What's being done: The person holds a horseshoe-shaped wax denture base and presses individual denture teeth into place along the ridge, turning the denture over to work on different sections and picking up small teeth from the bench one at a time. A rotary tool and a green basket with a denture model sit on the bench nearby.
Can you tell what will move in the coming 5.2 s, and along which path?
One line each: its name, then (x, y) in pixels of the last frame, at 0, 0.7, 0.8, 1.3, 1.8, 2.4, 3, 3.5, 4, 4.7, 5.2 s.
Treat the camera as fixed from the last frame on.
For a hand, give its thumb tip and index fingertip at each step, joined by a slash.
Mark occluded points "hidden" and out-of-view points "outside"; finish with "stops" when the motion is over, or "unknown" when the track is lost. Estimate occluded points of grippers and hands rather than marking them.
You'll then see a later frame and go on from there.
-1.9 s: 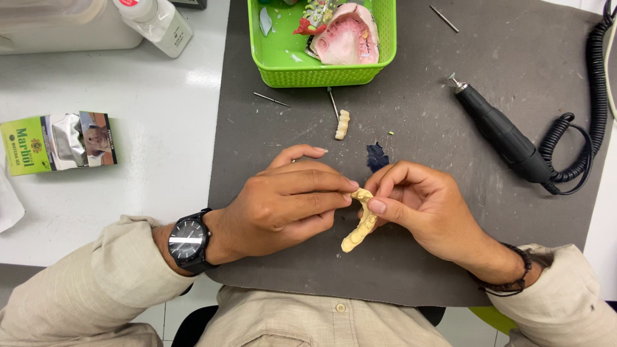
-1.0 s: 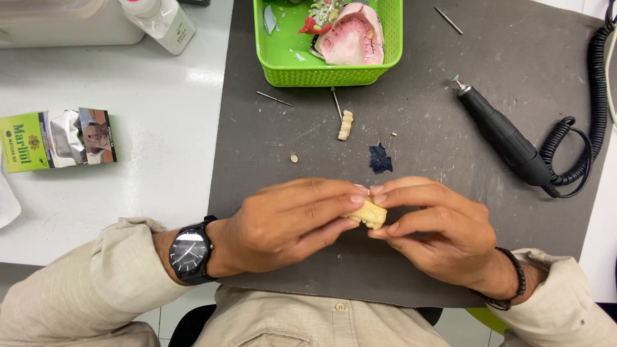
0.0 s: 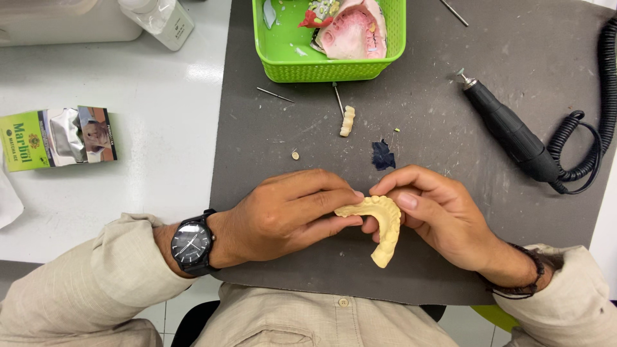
yellow horseshoe-shaped dental arch: (382, 218) (384, 222) (383, 223) (386, 231) (389, 245) (391, 247) (390, 243) (383, 215) (368, 202) (338, 177) (343, 190)
left hand: (352, 227)/(360, 197) (356, 236)/(354, 200) (355, 238)/(355, 203) (357, 252)/(361, 215) (360, 272)/(363, 226) (360, 263)/(362, 229) (359, 254)/(362, 213) (352, 225)/(353, 199) (346, 204)/(349, 190) (325, 173)/(322, 158) (287, 159)/(292, 141)
right hand: (406, 196)/(379, 193) (374, 228)/(387, 199) (374, 229)/(387, 201) (364, 240)/(376, 201) (372, 260)/(372, 224) (368, 255)/(381, 217) (371, 246)/(386, 213) (402, 210)/(382, 188) (390, 217)/(383, 189) (387, 174)/(395, 159) (388, 176)/(394, 162)

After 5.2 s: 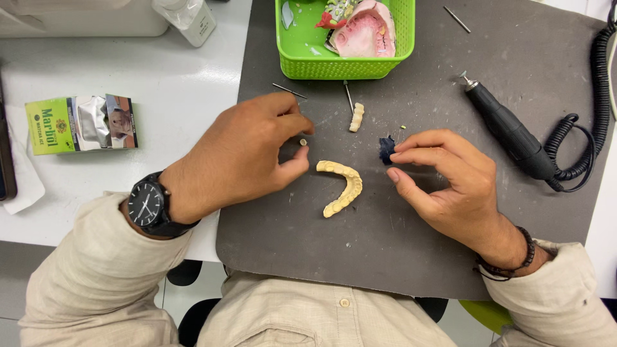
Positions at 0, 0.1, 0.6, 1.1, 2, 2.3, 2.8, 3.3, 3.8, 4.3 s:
yellow horseshoe-shaped dental arch: (349, 184) (349, 184) (349, 184) (349, 184) (373, 196) stops
small ivory denture tooth: (303, 142) (313, 151) (376, 210) (386, 190) (368, 181) stops
left hand: (299, 151)/(304, 134) (302, 153)/(305, 144) (363, 213)/(375, 210) (355, 199)/(371, 181) (347, 201)/(346, 186) (347, 201)/(345, 186) unknown
right hand: (393, 171)/(399, 156) (389, 174)/(394, 161) (372, 223)/(384, 206) (385, 196)/(394, 183) (369, 188)/(374, 171) (366, 189)/(372, 165) (368, 189)/(374, 168) (377, 186)/(386, 176) (372, 188)/(374, 173) (366, 189)/(374, 165)

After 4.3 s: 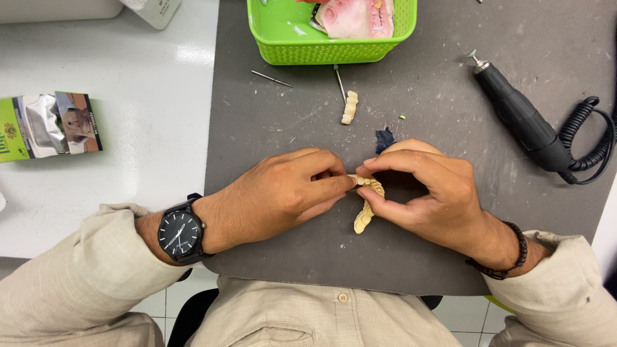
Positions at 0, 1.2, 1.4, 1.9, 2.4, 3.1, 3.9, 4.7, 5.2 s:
yellow horseshoe-shaped dental arch: (369, 195) (367, 196) (363, 194) (345, 186) (353, 191) (346, 170) (343, 168) (347, 171) (350, 173)
small ivory denture tooth: (362, 180) (363, 182) (371, 180) (386, 179) hidden hidden (363, 203) hidden hidden
left hand: (337, 204)/(352, 186) (338, 206)/(348, 188) (335, 194)/(346, 177) (341, 208)/(346, 152) (328, 198)/(375, 156) (336, 202)/(354, 181) (349, 232)/(358, 216) (340, 195)/(339, 188) (340, 196)/(341, 189)
right hand: (361, 187)/(370, 162) (364, 186)/(375, 161) (380, 187)/(387, 163) (398, 185)/(407, 153) (397, 181)/(400, 164) (389, 186)/(391, 170) (372, 212)/(370, 194) (367, 193)/(366, 166) (360, 192)/(359, 174)

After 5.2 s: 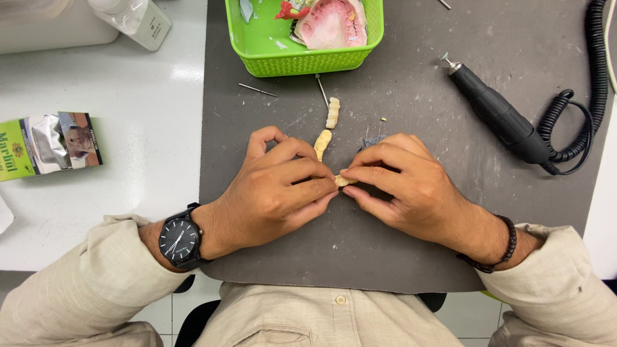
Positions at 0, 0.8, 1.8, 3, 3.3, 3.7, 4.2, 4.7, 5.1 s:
yellow horseshoe-shaped dental arch: (335, 173) (335, 174) (342, 191) (341, 198) (343, 198) (343, 197) (340, 194) (343, 195) (337, 180)
left hand: (330, 198)/(330, 190) (330, 198)/(333, 190) (329, 211)/(335, 186) (331, 219)/(330, 207) (332, 220)/(335, 204) (333, 219)/(335, 203) (331, 215)/(332, 202) (338, 220)/(340, 195) (323, 201)/(335, 190)
right hand: (350, 192)/(347, 175) (353, 191)/(353, 170) (373, 200)/(363, 175) (365, 215)/(362, 192) (370, 212)/(367, 189) (369, 213)/(368, 189) (370, 208)/(370, 188) (378, 206)/(372, 182) (355, 196)/(358, 178)

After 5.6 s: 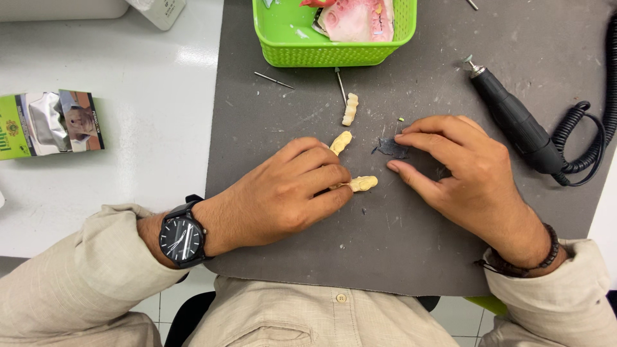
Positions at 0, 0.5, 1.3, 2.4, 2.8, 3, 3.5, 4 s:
yellow horseshoe-shaped dental arch: (349, 175) (346, 171) (349, 169) (349, 158) (349, 158) (349, 158) (348, 161) (347, 164)
dark blue paper scrap: (391, 147) (390, 151) (369, 182) (372, 196) (374, 200) (373, 197) (378, 175) (371, 198)
left hand: (337, 203)/(348, 192) (342, 196)/(340, 182) (354, 202)/(367, 162) (351, 221)/(372, 173) (353, 215)/(374, 170) (356, 214)/(371, 172) (341, 209)/(362, 172) (352, 209)/(363, 180)
right hand: (394, 167)/(402, 140) (399, 156)/(405, 144) (380, 198)/(382, 186) (387, 205)/(382, 181) (378, 210)/(384, 187) (380, 205)/(387, 185) (386, 186)/(393, 164) (379, 211)/(385, 187)

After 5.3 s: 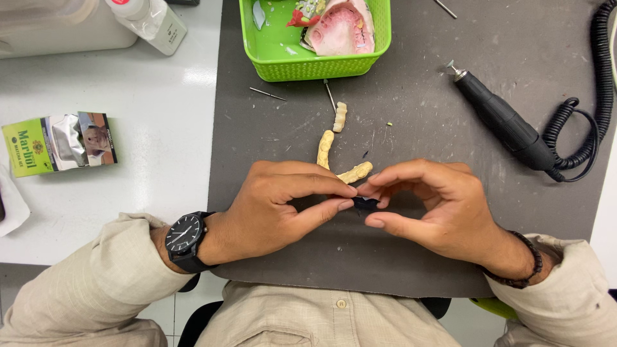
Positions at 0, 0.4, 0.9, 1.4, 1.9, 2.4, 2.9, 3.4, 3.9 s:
dark blue paper scrap: (365, 202) (374, 192) (367, 204) (369, 195) (363, 201) (365, 195) (362, 200) (362, 179) (364, 175)
left hand: (346, 207)/(352, 189) (338, 195)/(349, 165) (345, 212)/(357, 173) (339, 202)/(353, 168) (352, 222)/(364, 169) (350, 210)/(360, 168) (341, 199)/(355, 160) (337, 199)/(358, 166) (330, 198)/(335, 189)
right hand: (377, 221)/(376, 184) (387, 199)/(384, 173) (375, 215)/(375, 189) (383, 201)/(387, 180) (375, 208)/(377, 180) (383, 196)/(383, 180) (369, 209)/(371, 183) (374, 181)/(376, 170) (377, 180)/(383, 169)

